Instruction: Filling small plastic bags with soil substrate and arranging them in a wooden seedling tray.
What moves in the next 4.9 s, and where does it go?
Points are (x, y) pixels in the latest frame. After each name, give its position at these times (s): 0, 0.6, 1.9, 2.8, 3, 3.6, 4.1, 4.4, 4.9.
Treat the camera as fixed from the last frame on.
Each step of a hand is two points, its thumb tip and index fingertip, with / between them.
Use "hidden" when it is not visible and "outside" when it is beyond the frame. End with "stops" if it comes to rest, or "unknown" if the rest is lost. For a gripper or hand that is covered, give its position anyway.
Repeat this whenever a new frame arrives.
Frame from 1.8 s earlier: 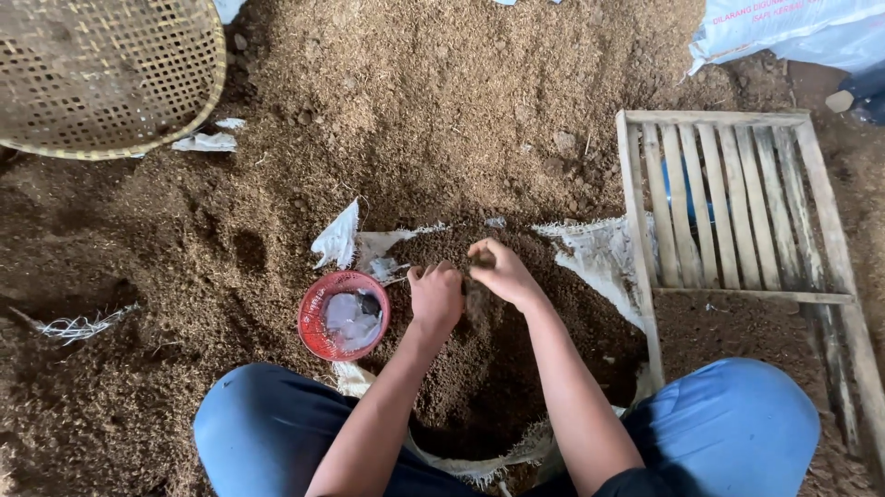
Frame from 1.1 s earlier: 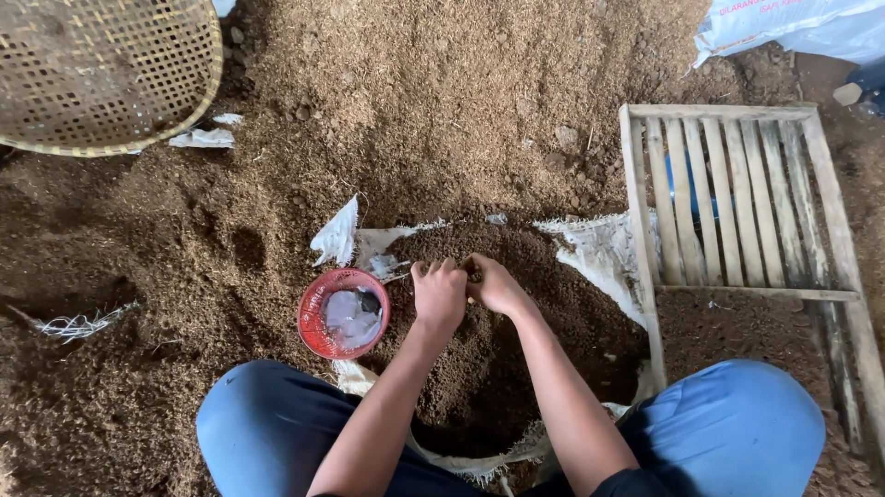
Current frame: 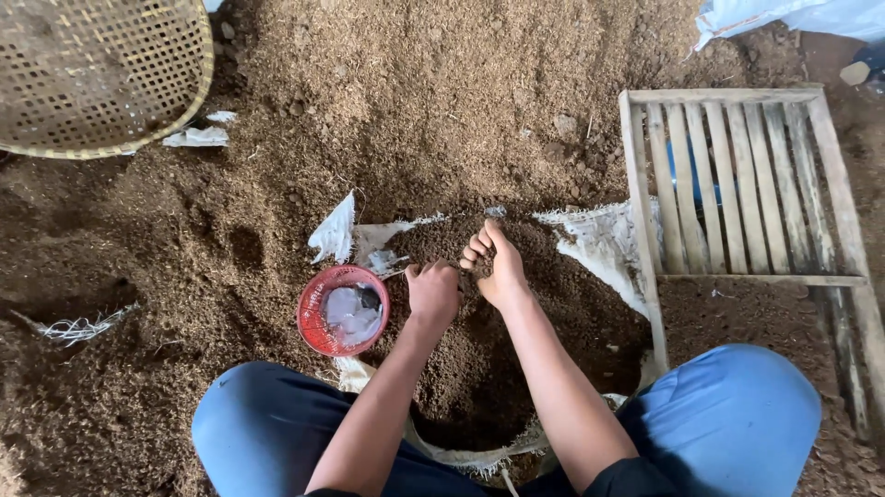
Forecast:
left hand: (452, 294)/(451, 288) (448, 290)/(450, 281) (450, 260)/(449, 273) (454, 264)/(455, 271) (454, 259)/(453, 269) (453, 265)/(452, 269) (456, 264)/(453, 264) (448, 263)/(450, 268) (488, 285)/(473, 253)
right hand: (487, 216)/(491, 245) (456, 268)/(453, 257) (455, 273)/(463, 264) (458, 270)/(456, 261) (458, 261)/(453, 260) (457, 268)/(454, 260) (458, 262)/(451, 252) (454, 267)/(463, 252) (479, 259)/(476, 254)

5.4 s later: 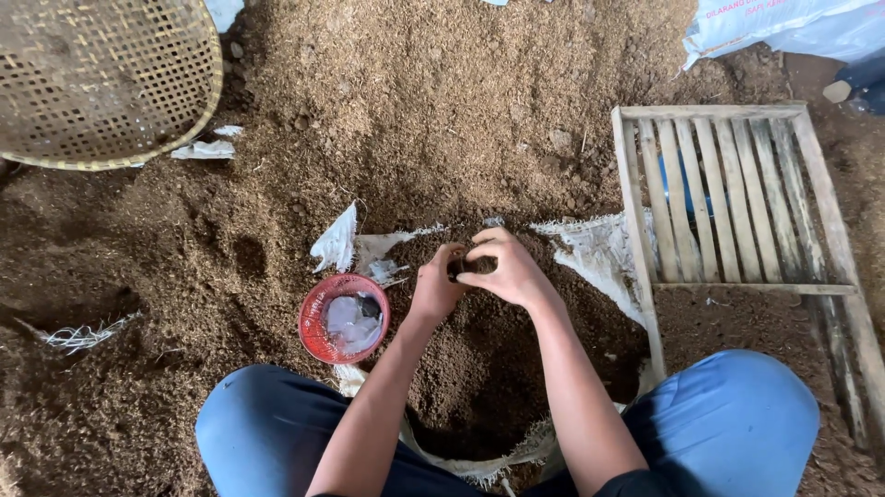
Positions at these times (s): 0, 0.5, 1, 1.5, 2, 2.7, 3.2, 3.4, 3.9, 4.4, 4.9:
left hand: (471, 277)/(461, 251) (474, 273)/(461, 245) (481, 279)/(471, 248) (479, 277)/(471, 256) (479, 276)/(472, 254) (476, 273)/(468, 251) (468, 266)/(459, 244) (468, 266)/(465, 244) (473, 272)/(468, 247) (463, 259)/(456, 239) (471, 267)/(462, 244)
right hand: (460, 274)/(469, 260) (480, 246)/(482, 241) (472, 258)/(471, 252) (484, 260)/(485, 258) (478, 253)/(480, 254) (478, 257)/(478, 268) (483, 262)/(486, 271) (481, 262)/(482, 270) (471, 295)/(470, 294) (460, 268)/(461, 260) (483, 283)/(504, 291)

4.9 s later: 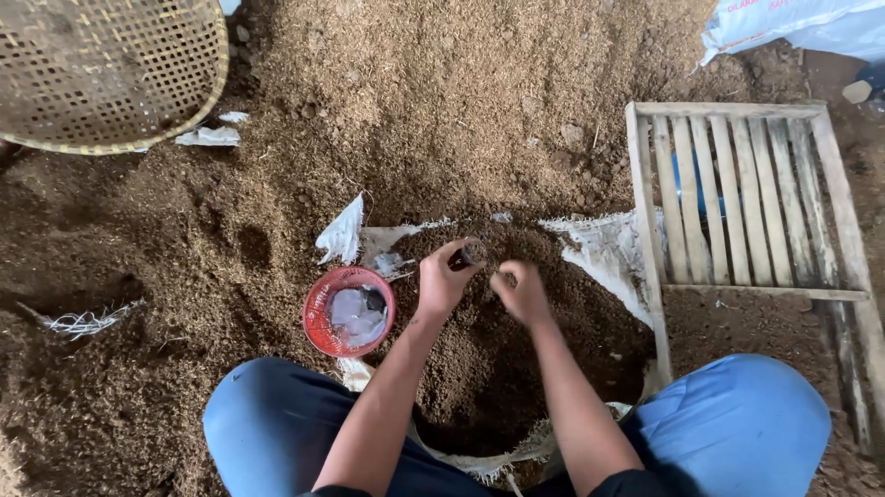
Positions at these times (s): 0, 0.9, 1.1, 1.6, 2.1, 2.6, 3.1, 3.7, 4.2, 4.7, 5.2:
small clear plastic bag of soil: (467, 255) (481, 264) (497, 265) (495, 269) (490, 264) (489, 264) (490, 264) (486, 264) (486, 265) (479, 258) (482, 256)
left hand: (482, 262)/(473, 239) (501, 271)/(493, 247) (515, 278)/(507, 252) (515, 278)/(509, 251) (509, 273)/(501, 250) (509, 273)/(499, 250) (508, 272)/(498, 249) (506, 273)/(496, 249) (506, 272)/(497, 248) (498, 259)/(489, 236) (495, 261)/(487, 237)
right hand: (493, 278)/(515, 286) (544, 183)/(546, 203) (572, 154)/(571, 179) (541, 157)/(541, 191) (547, 161)/(548, 198) (546, 156)/(543, 196) (547, 155)/(549, 199) (543, 157)/(551, 200) (543, 157)/(552, 200) (497, 220)/(520, 241) (486, 237)/(520, 246)

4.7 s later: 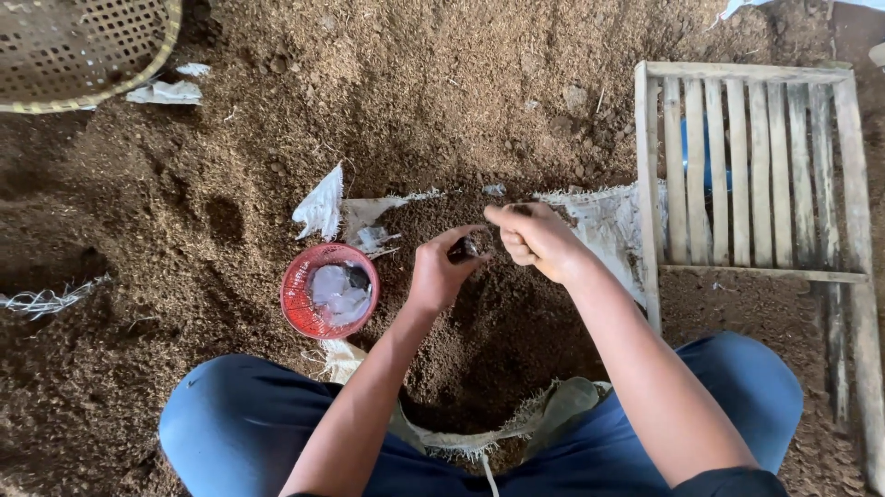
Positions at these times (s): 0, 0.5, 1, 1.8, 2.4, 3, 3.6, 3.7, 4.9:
small clear plastic bag of soil: (467, 248) (470, 248) (470, 245) (482, 257) (482, 256) (480, 255) (468, 250) (467, 249) (485, 257)
left hand: (489, 251)/(479, 223) (486, 253)/(477, 224) (486, 249)/(477, 222) (502, 267)/(491, 237) (500, 265)/(491, 236) (497, 262)/(489, 232) (488, 253)/(481, 223) (489, 251)/(479, 223) (501, 271)/(495, 238)
right hand: (490, 207)/(515, 233) (477, 228)/(515, 242) (485, 241)/(512, 252) (543, 145)/(546, 198) (536, 148)/(543, 198) (532, 148)/(528, 195) (477, 239)/(515, 242) (477, 236)/(515, 240) (544, 149)/(542, 199)

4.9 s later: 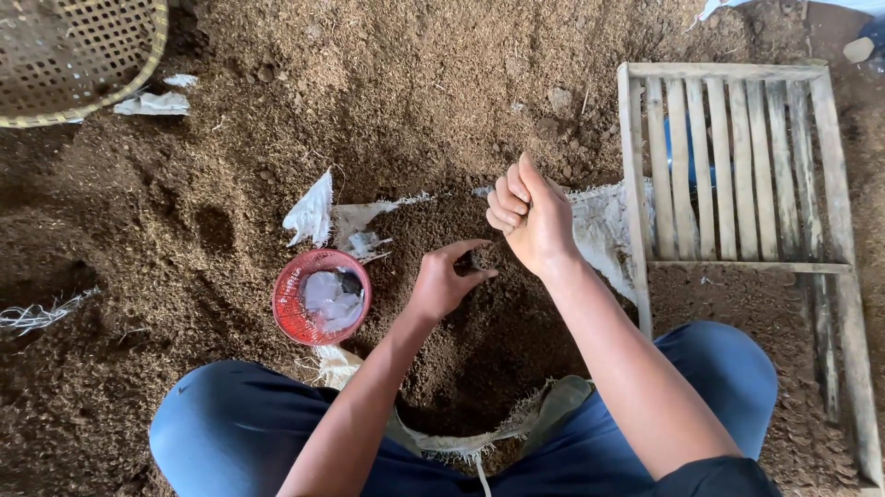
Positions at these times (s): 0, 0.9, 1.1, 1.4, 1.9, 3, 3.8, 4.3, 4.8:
small clear plastic bag of soil: (476, 260) (468, 250) (478, 258) (481, 264) (479, 262) (473, 251) (464, 246) stops
left hand: (492, 272)/(485, 240) (484, 258)/(474, 227) (493, 269)/(485, 237) (499, 275)/(492, 242) (498, 271)/(493, 241) (487, 260)/(476, 228) (482, 252)/(470, 223) (485, 254)/(473, 221) (479, 251)/(463, 210)
right hand: (528, 151)/(527, 200) (484, 201)/(512, 234) (523, 159)/(519, 201) (524, 158)/(529, 210) (528, 158)/(531, 206) (465, 215)/(480, 187) (465, 243)/(475, 227) stops

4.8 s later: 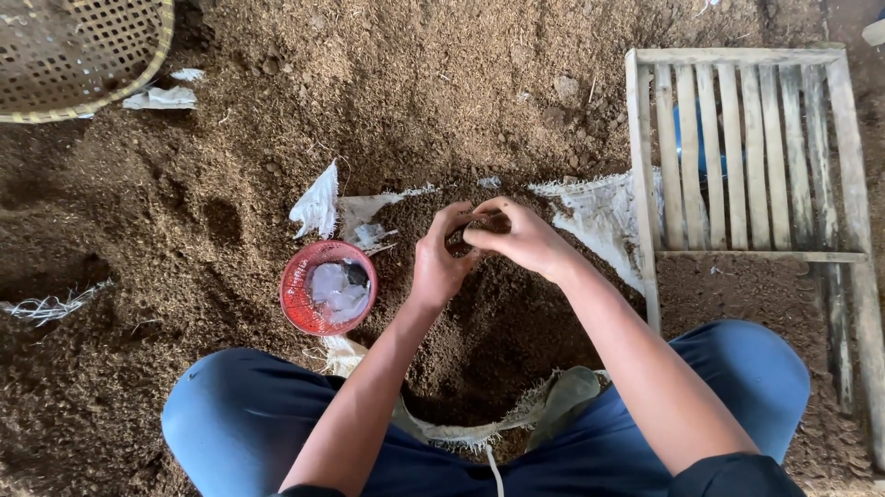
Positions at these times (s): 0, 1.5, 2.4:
small clear plastic bag of soil: (465, 237) (468, 225) outside
left hand: (483, 243)/(466, 201) (471, 235)/(454, 209) (491, 236)/(495, 201)
right hand: (461, 231)/(474, 218) (467, 246)/(475, 206) outside

